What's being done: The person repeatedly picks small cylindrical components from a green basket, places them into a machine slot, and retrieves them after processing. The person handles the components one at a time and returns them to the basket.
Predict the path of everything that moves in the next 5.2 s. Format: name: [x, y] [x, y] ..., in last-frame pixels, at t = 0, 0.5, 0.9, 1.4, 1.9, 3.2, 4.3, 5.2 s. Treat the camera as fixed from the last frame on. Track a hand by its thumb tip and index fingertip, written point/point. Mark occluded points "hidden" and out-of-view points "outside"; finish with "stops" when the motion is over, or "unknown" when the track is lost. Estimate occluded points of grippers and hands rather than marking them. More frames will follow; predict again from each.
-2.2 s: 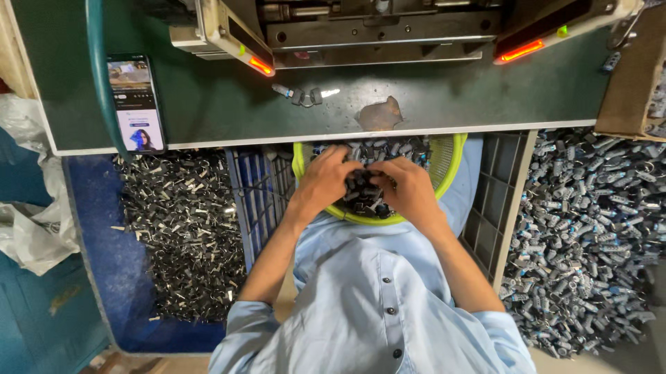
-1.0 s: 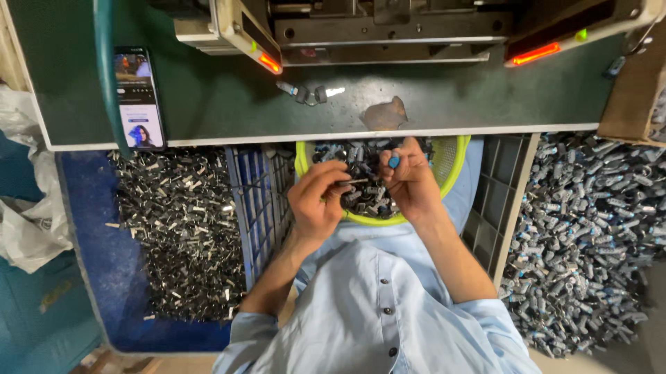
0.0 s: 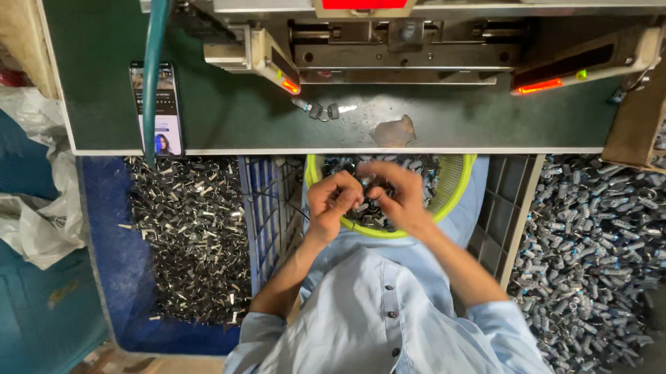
grey lock cylinder with blue end: [367, 191] [381, 184] [410, 154] [406, 29] [402, 35] hidden hidden hidden
grey lock cylinder with blue end: hidden hidden hidden hidden hidden [394, 190] [431, 44] hidden
left hand: [354, 190]/[357, 197] [367, 193]/[364, 186] [296, 216]/[325, 211] [354, 199]/[355, 192] [363, 213]/[376, 204] [379, 194]/[377, 184] [360, 200]/[367, 207] [352, 193]/[349, 182]
right hand: [368, 186]/[368, 167] [386, 188]/[396, 180] [408, 158]/[430, 153] [432, 46]/[412, 43] [407, 191]/[406, 187] [393, 190]/[406, 180] [444, 67]/[443, 42] [373, 189]/[371, 185]

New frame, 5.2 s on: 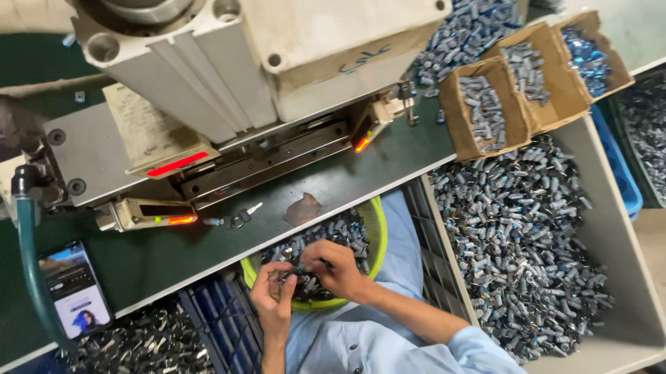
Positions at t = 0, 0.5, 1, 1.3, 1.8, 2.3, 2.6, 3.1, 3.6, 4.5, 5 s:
grey lock cylinder with blue end: [303, 271] [285, 266] [273, 187] [250, 136] [245, 144] hidden hidden hidden hidden hidden hidden
black-headed keys: [284, 275] [270, 280] hidden hidden hidden hidden hidden hidden hidden hidden hidden
grey lock cylinder with blue end: hidden hidden hidden hidden hidden hidden [293, 264] [277, 135] [259, 135] hidden hidden
grey lock cylinder with blue end: hidden hidden hidden hidden hidden hidden hidden [316, 253] [297, 258] [307, 253] [310, 153]
left hand: [294, 275]/[288, 266] [286, 269]/[278, 259] [300, 270]/[288, 249] [323, 272]/[317, 257] [307, 251]/[302, 243] [278, 254]/[273, 247] [285, 266]/[285, 260] [313, 258]/[314, 261] [312, 247]/[310, 246] [298, 265]/[298, 264] [211, 311]/[250, 312]
right hand: [311, 263]/[306, 261] [291, 274]/[301, 263] [282, 190]/[277, 179] [253, 148]/[244, 133] [272, 264]/[259, 251] [285, 264]/[278, 256] [285, 261]/[295, 251] [290, 142]/[283, 132] [279, 135]/[265, 127] [304, 252]/[304, 239] [311, 153]/[319, 151]

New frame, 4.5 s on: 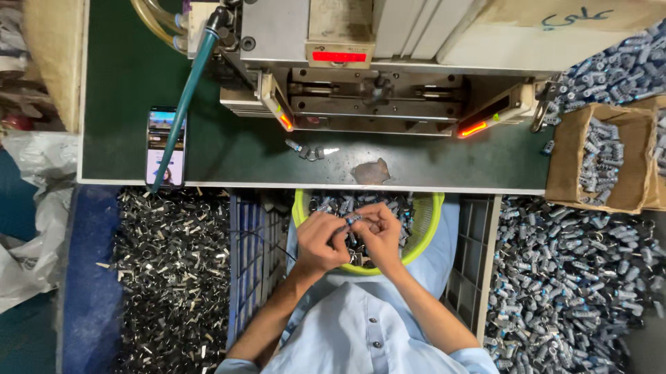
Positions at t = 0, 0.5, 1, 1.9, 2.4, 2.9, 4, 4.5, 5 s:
grey lock cylinder with blue end: [354, 219] [408, 128] hidden hidden hidden hidden hidden hidden hidden
grey lock cylinder with blue end: hidden hidden hidden [371, 230] [389, 217] [383, 94] hidden hidden hidden
left hand: [342, 225]/[343, 223] [254, 226]/[286, 243] [334, 229]/[334, 227] [354, 229]/[350, 222] [351, 232]/[350, 230] [340, 239]/[342, 246] [349, 233]/[358, 226] [345, 237]/[345, 231] [361, 238]/[368, 233]
right hand: [350, 217]/[356, 206] [408, 128]/[419, 128] [399, 170]/[391, 167] [358, 231]/[364, 219] [385, 214]/[400, 209] [400, 102]/[388, 81] [366, 225]/[379, 221] [401, 119]/[397, 112] [398, 152]/[390, 149]

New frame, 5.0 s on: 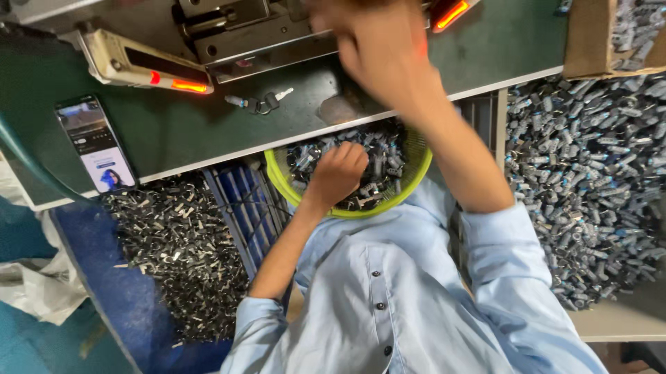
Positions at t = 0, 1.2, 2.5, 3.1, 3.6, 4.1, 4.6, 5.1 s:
grey lock cylinder with blue end: hidden hidden [352, 174] [359, 157] hidden hidden hidden hidden
grey lock cylinder with blue end: hidden hidden hidden hidden hidden hidden [360, 168] [367, 130]
left hand: [353, 172]/[360, 164] [344, 182]/[340, 179] [343, 181]/[334, 167] [334, 198]/[339, 178] [342, 184]/[339, 173] [364, 156]/[362, 152] [350, 174]/[346, 170] [317, 178]/[323, 175]
right hand: [362, 62]/[351, 62] [366, 163]/[378, 150] [356, 176]/[358, 171] [358, 157]/[371, 150] unknown

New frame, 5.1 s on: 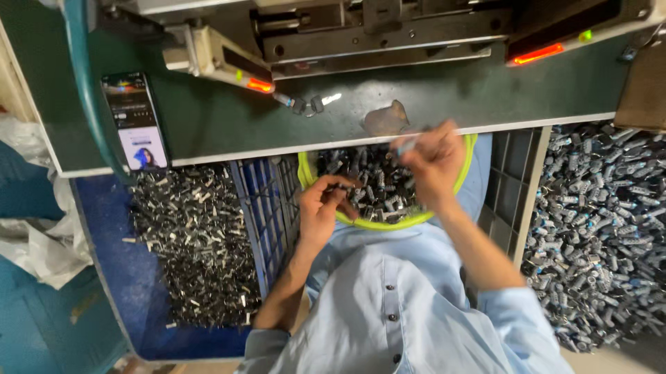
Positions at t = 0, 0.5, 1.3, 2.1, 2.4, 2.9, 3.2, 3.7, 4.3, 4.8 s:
grey lock cylinder with blue end: [406, 146] [387, 9] hidden hidden hidden hidden hidden hidden hidden hidden
grey lock cylinder with blue end: hidden hidden hidden hidden hidden hidden hidden [380, 199] [393, 182] [412, 128]
left hand: [345, 185]/[351, 184] [344, 185]/[358, 194] [362, 186]/[362, 176] [366, 186]/[363, 179] [374, 164]/[375, 158] [373, 162]/[378, 144] [373, 160]/[377, 142] [376, 193]/[376, 178] [379, 186]/[375, 180] [340, 178]/[345, 173]
right hand: [400, 145]/[425, 139] [413, 20]/[390, 8] [383, 177]/[391, 167] unknown

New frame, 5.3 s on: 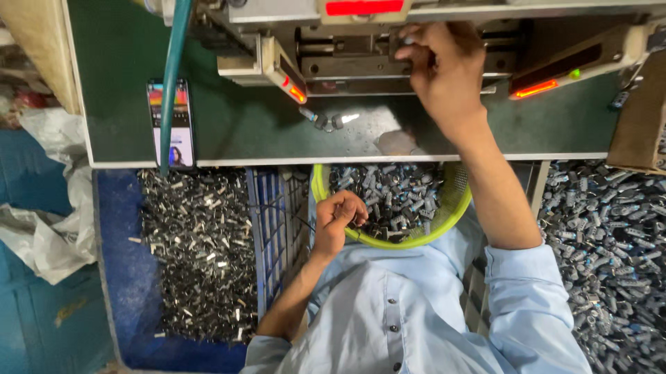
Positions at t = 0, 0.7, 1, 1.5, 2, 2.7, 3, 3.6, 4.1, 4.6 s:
grey lock cylinder with blue end: hidden [389, 193] [392, 188] [416, 39] [405, 43] hidden hidden hidden hidden hidden
black-headed keys: hidden [366, 197] [381, 198] hidden hidden hidden hidden hidden hidden hidden
grey lock cylinder with blue end: hidden hidden hidden hidden hidden [404, 192] [395, 189] [430, 162] [429, 71] hidden
left hand: [353, 203]/[360, 213] [378, 199]/[375, 190] [368, 208]/[376, 199] [374, 199]/[371, 192] [388, 176]/[389, 176] [391, 197]/[387, 193] [385, 196]/[379, 197] [380, 229]/[373, 220] [363, 203]/[355, 208] [397, 168]/[396, 166]
right hand: [418, 39]/[413, 40] [396, 196]/[395, 187] [392, 188]/[401, 182] [436, 59]/[427, 48] [438, 127]/[425, 114] [401, 197]/[422, 191] [389, 189]/[410, 181] [425, 165]/[434, 154] [433, 77]/[441, 73] unknown

